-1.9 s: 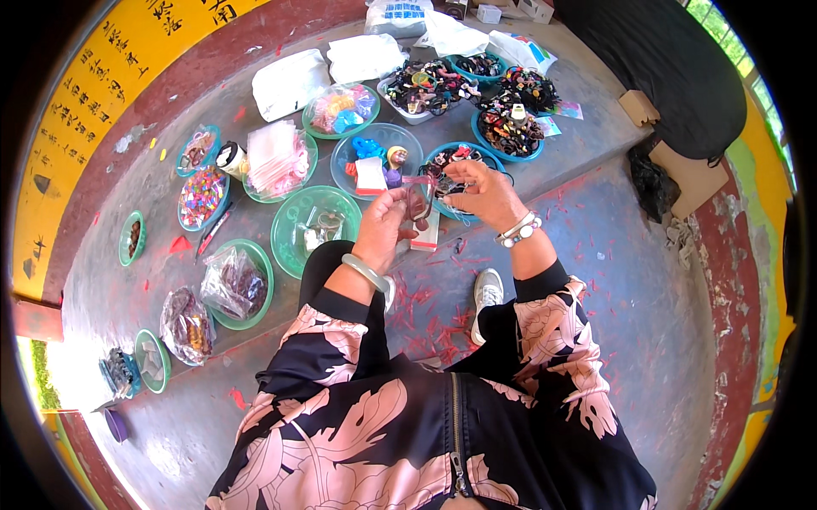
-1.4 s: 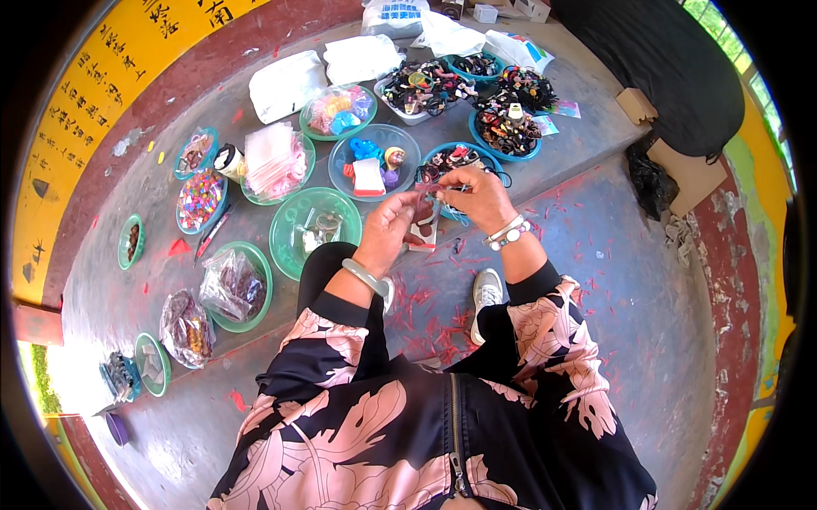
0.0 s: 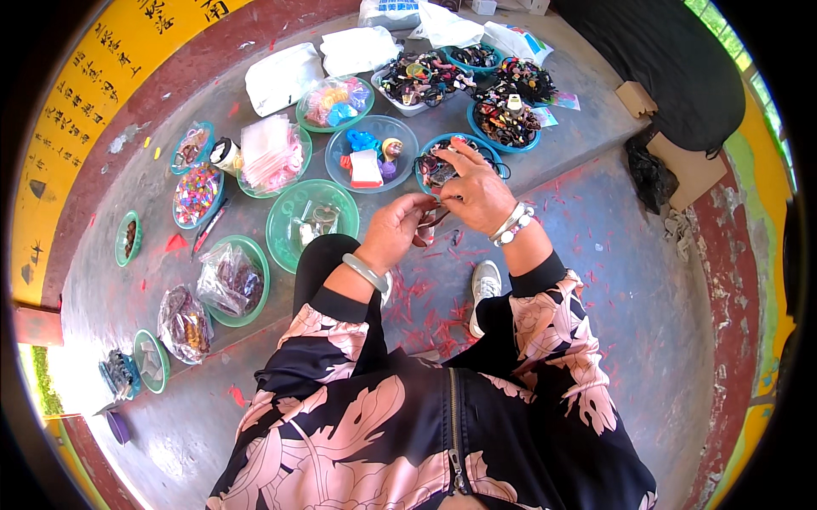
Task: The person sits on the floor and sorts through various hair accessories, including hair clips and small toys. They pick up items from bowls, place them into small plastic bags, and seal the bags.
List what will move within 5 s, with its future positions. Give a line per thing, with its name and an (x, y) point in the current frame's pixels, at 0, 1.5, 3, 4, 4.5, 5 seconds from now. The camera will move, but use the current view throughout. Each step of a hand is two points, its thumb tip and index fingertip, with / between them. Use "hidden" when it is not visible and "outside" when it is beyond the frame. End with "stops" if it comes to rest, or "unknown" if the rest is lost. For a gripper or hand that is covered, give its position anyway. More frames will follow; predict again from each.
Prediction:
small clear plastic bag with a dark hair tie: (428, 223) (420, 209) (417, 198) (422, 198) stops
left hand: (419, 212)/(433, 199) (409, 197)/(419, 189) (401, 192)/(409, 190) stops
right hand: (450, 197)/(447, 194) (432, 184)/(424, 182) (429, 204)/(429, 197) (430, 184)/(430, 182) stops

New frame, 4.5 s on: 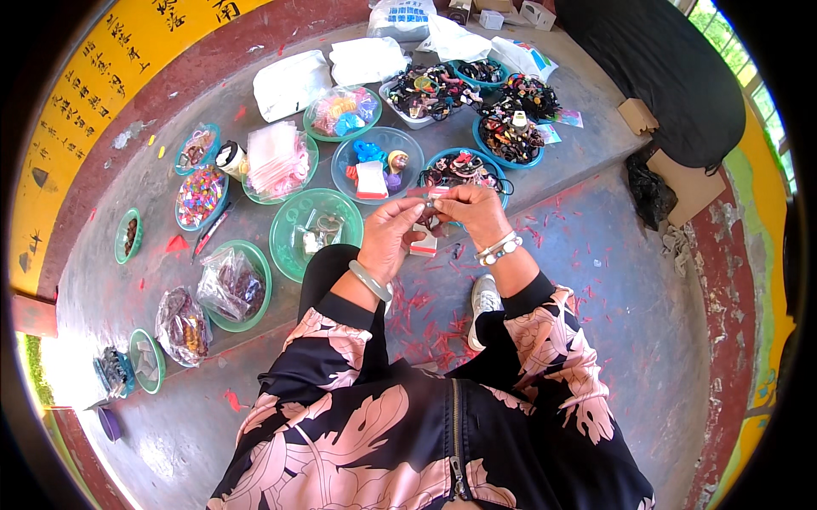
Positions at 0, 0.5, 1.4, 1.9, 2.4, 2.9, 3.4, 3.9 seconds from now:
left hand: (415, 207)/(426, 202) (411, 205)/(423, 202) (418, 211)/(428, 206) (423, 226)/(428, 221) (425, 229)/(427, 228) (425, 232)/(429, 228) (424, 235)/(428, 233) (426, 235)/(428, 234)
right hand: (439, 200)/(437, 199) (441, 200)/(438, 201) (438, 205)/(435, 203) (432, 226)/(436, 224) stops

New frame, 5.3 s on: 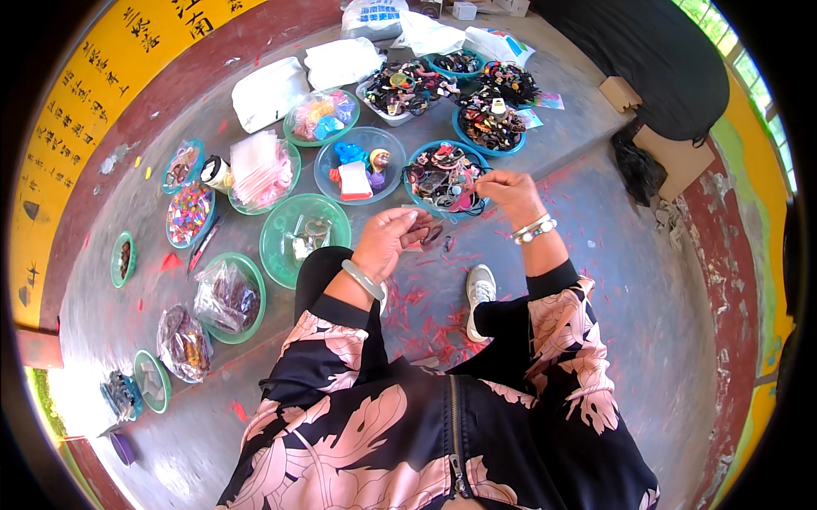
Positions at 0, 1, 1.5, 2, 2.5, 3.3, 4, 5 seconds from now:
right hand: (481, 186)/(478, 186) (539, 190)/(536, 187) (439, 212)/(438, 208) (446, 209)/(443, 209) (444, 214)/(437, 208) (447, 216)/(437, 215) (437, 216)/(434, 211) (446, 210)/(443, 209)

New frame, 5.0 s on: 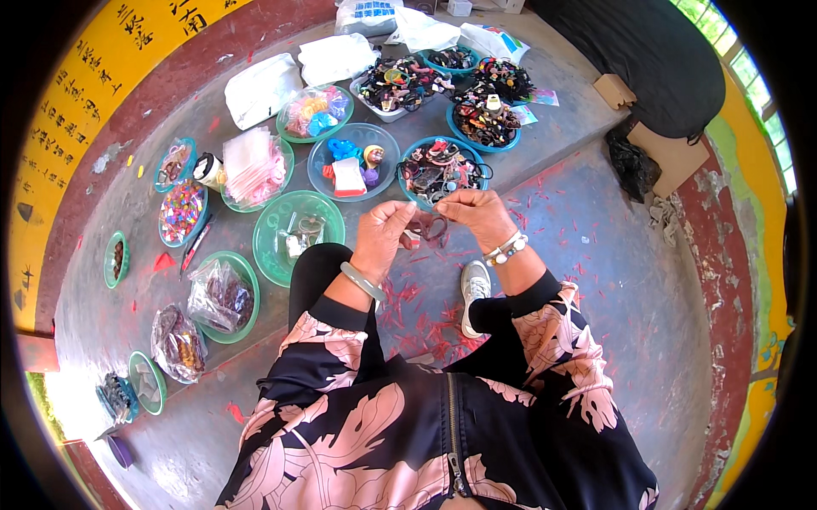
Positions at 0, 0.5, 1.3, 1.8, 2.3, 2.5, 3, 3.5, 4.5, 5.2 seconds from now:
small clear plastic bag with a dark hair tie: (428, 224) (435, 229) (289, 219) (307, 231) stops
stack of clear plastic bags with red strips: (347, 177) (347, 177) (347, 177) (347, 177) (347, 177) (347, 177) (347, 177) (360, 171) (449, 205) (439, 197)
left hand: (412, 205)/(422, 214) (429, 219)/(432, 221) (266, 218)/(274, 216) (270, 260)/(270, 261) (286, 163)/(302, 170) (341, 140)/(349, 149) (342, 185)/(337, 184) (351, 176)/(347, 178) (439, 197)/(446, 194) (432, 189)/(439, 187)
right hand: (441, 206)/(439, 206) (444, 213)/(443, 212) (472, 175)/(463, 180) (459, 185)/(453, 191) (497, 161)/(491, 178) (490, 160)/(483, 181) (471, 165)/(464, 190) (462, 168)/(457, 192) (465, 169)/(465, 176) (452, 185)/(463, 186)

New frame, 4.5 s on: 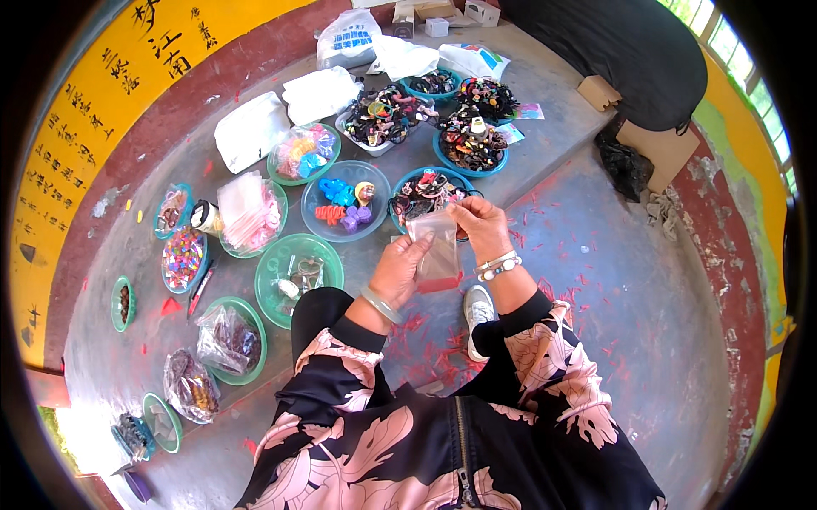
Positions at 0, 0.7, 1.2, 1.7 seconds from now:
right hand: (453, 205)/(454, 212) (441, 223)/(452, 223) stops

